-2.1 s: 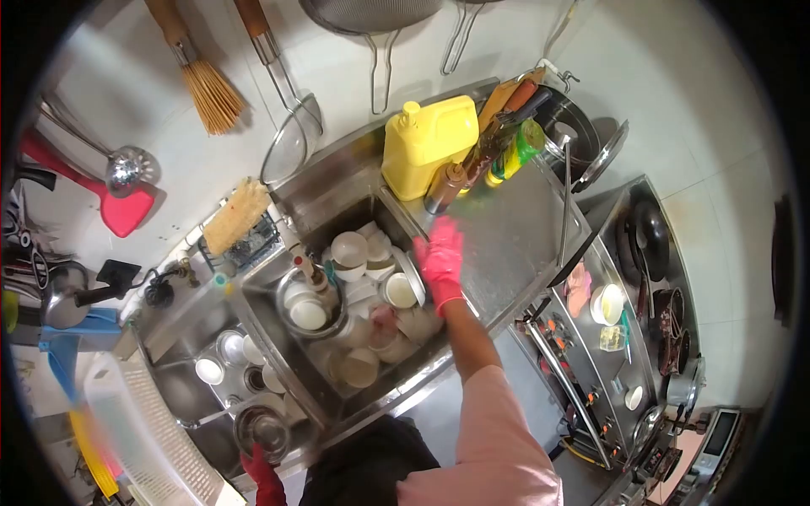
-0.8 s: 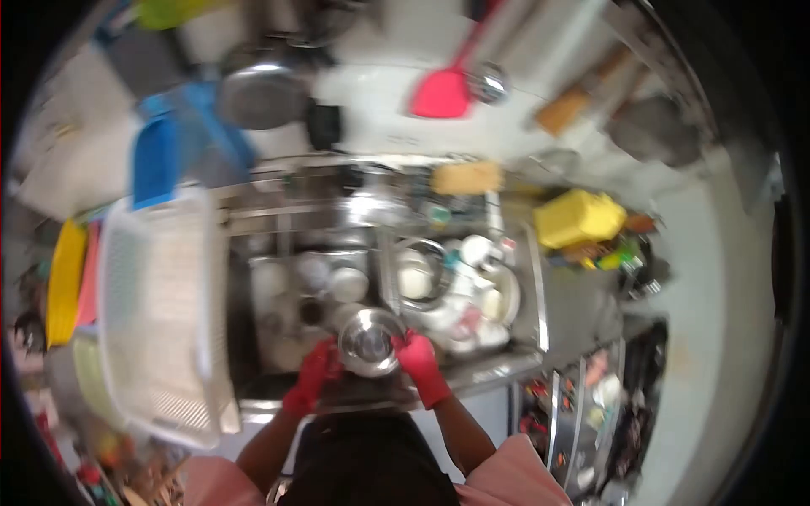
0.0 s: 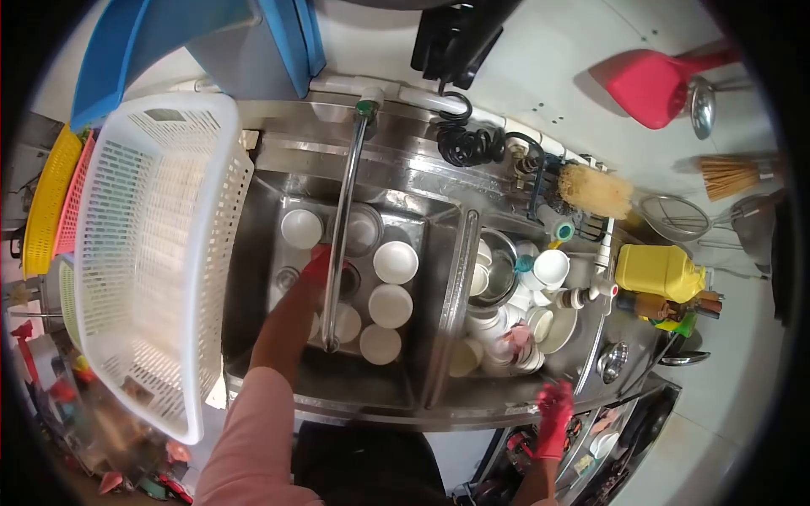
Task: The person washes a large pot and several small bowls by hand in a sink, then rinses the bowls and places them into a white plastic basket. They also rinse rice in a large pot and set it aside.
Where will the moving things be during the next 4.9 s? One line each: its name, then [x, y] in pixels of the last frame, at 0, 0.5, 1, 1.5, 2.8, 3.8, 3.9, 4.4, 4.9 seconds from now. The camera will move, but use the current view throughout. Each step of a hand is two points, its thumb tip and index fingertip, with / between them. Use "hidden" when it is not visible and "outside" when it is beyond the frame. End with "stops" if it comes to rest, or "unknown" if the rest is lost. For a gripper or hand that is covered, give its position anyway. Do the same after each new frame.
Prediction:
steel bowl: [359, 230] [337, 323] [339, 305] [339, 305] [346, 305] [348, 315] [342, 321] [319, 290] [458, 324]
left hand: [340, 248]/[340, 251] [330, 349]/[333, 351] [331, 320]/[324, 300] [321, 295]/[321, 288] [317, 315]/[331, 299] [329, 309]/[341, 303] [320, 308]/[328, 298] [292, 284]/[303, 269] [311, 324]/[306, 312]
right hand: [572, 386]/[562, 381] [393, 335]/[399, 322] [324, 322]/[325, 317] [351, 343]/[347, 330] [343, 302]/[345, 295] [339, 325]/[347, 317] [330, 343]/[337, 331] [326, 316]/[329, 309] [507, 335]/[491, 324]

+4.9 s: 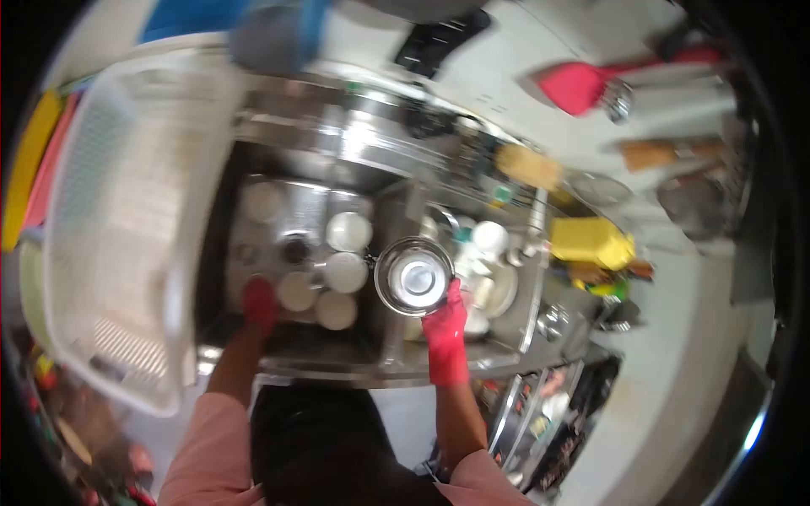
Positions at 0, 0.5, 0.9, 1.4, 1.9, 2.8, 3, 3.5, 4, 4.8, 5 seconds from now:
steel bowl: [414, 276] [556, 320] stops
small white bowl: [257, 292] [261, 288] [318, 278] [292, 280] [303, 277] [290, 287] [286, 282] [229, 263] [139, 252] [120, 279] [120, 279]
small white bowl: [297, 291] [297, 291] hidden hidden hidden hidden hidden hidden [298, 285] [305, 268] [300, 273]
left hand: [270, 295]/[264, 284] [276, 286]/[269, 279] [311, 272]/[312, 274] [282, 281]/[292, 281] [318, 300]/[318, 290] [288, 277]/[290, 270] [280, 266]/[277, 261] [253, 283]/[200, 230] [129, 229]/[141, 224] [291, 285]/[288, 270] [293, 268]/[293, 257]
right hand: [457, 283]/[443, 275] [555, 327]/[554, 328] [414, 306]/[418, 286] [314, 264]/[309, 256] [307, 263]/[306, 257] [298, 256]/[294, 239] [302, 261]/[301, 248] [297, 280]/[283, 269] [286, 312]/[290, 300] [296, 292]/[303, 285] [304, 307]/[299, 299]

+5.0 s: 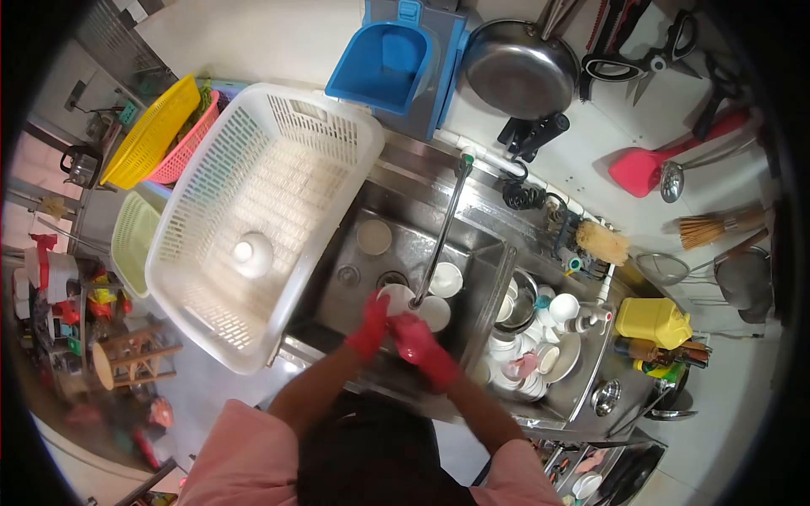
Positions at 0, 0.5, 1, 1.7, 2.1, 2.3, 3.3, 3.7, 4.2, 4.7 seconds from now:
small white bowl: [396, 301] [404, 304] [406, 305] [405, 308] [394, 315] [393, 313] [286, 218] [277, 227] stops
small white bowl: [405, 349] [405, 349] [405, 349] [405, 349] [405, 349] [405, 349] [408, 340] [398, 301] [408, 304] [398, 302]
left hand: [392, 295]/[394, 287] [392, 292]/[407, 298] [408, 286]/[415, 285] [394, 291]/[399, 289] [392, 294]/[398, 293] [396, 297]/[400, 293] [298, 240]/[294, 197] [321, 246]/[325, 218] [399, 281]/[411, 286] [391, 293]/[388, 284]
right hand: [393, 328]/[391, 321] [387, 318]/[393, 313] [399, 306]/[403, 303] [421, 291]/[414, 288] [390, 310]/[393, 302] [397, 318]/[395, 308] [398, 341]/[405, 338] [409, 302]/[406, 295] [416, 304]/[413, 301] [408, 288]/[402, 292]

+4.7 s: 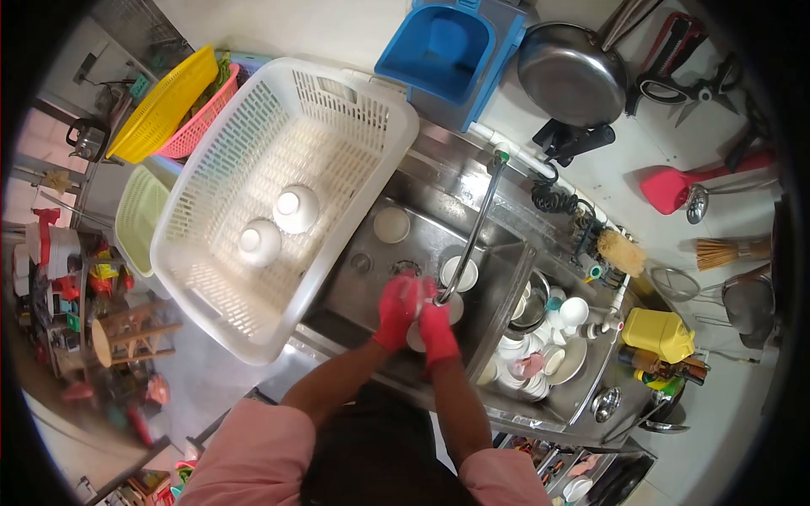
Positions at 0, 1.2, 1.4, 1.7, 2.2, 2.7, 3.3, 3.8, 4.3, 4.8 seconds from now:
small white bowl: [416, 295] [415, 303] [420, 303] [421, 298] [410, 305] [290, 200] [341, 181] stops
small white bowl: [416, 338] [416, 338] [416, 338] [416, 338] [416, 338] [426, 334] [409, 333] [417, 298] [425, 296] [418, 284]
left hand: [410, 286]/[407, 276] [418, 292]/[427, 291] [429, 304]/[436, 290] [419, 277]/[425, 280] [412, 287]/[414, 292] [308, 199]/[280, 179] [344, 162]/[334, 157] [416, 304]/[411, 287] [426, 295]/[426, 283] [415, 293]/[419, 287]
right hand: [427, 282]/[420, 285] [408, 308]/[407, 306] [409, 298]/[408, 297] [423, 295]/[419, 299] [431, 306]/[419, 300] [402, 337]/[404, 327] [412, 322]/[414, 317] [435, 297]/[432, 289] [430, 289]/[421, 292] [401, 301]/[405, 286]

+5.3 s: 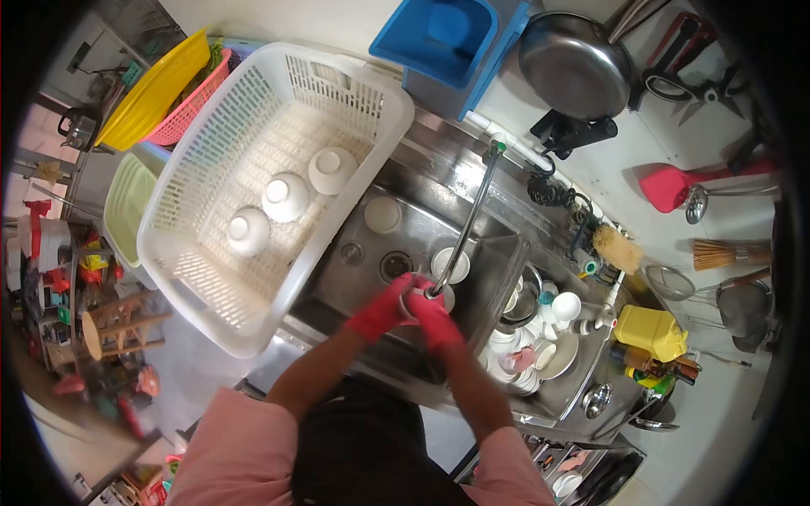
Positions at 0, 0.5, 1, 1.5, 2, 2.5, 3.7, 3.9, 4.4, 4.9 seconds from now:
small white bowl: [416, 296] [407, 285] [417, 295] [407, 295] [378, 275] [257, 263] [248, 262] stops
small white bowl: [444, 299] [444, 299] [444, 299] [444, 299] [440, 299] [435, 300] [415, 304] [411, 311] [419, 293] [412, 297]
left hand: [406, 272]/[424, 278] [403, 273]/[417, 274] [425, 293]/[425, 274] [404, 273]/[420, 278] [379, 296]/[367, 281] [254, 227]/[262, 233] [421, 286]/[422, 272] [418, 300]/[421, 282] [398, 273]/[409, 273] [412, 290]/[422, 282]
right hand: [403, 289]/[401, 285] [395, 292]/[395, 287] [431, 281]/[422, 276] [432, 279]/[418, 280] [420, 305]/[427, 297] [425, 305]/[428, 305] [430, 290]/[422, 286] [422, 286]/[410, 286] [394, 293]/[402, 296] [402, 293]/[405, 286]

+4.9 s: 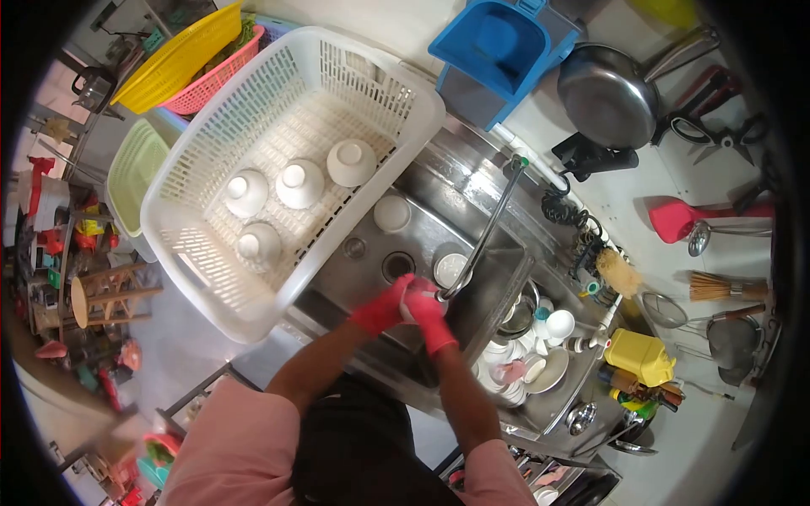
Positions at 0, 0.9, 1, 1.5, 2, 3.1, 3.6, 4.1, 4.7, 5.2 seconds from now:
small white bowl: [419, 299] [419, 286] [417, 286] [389, 291] [276, 181] [294, 226] stops
small white bowl: hidden hidden hidden [432, 303] [432, 301] [417, 294] [416, 303] [416, 290] [412, 297] [414, 289]
left hand: [420, 292]/[430, 284] [416, 276]/[411, 260] [411, 280]/[408, 265] [399, 287]/[392, 283] [278, 179]/[273, 167] [418, 302]/[400, 286] [424, 285]/[432, 280] [400, 266]/[414, 279] [424, 294]/[431, 287] [424, 311]/[430, 289]
right hand: [407, 293]/[410, 287] [427, 283]/[422, 279] [436, 284]/[430, 280] [407, 321]/[411, 311] [418, 311]/[421, 314] [421, 293]/[416, 290] [429, 281]/[421, 275] [411, 285]/[407, 282] [410, 290]/[409, 285] [405, 293]/[405, 287]

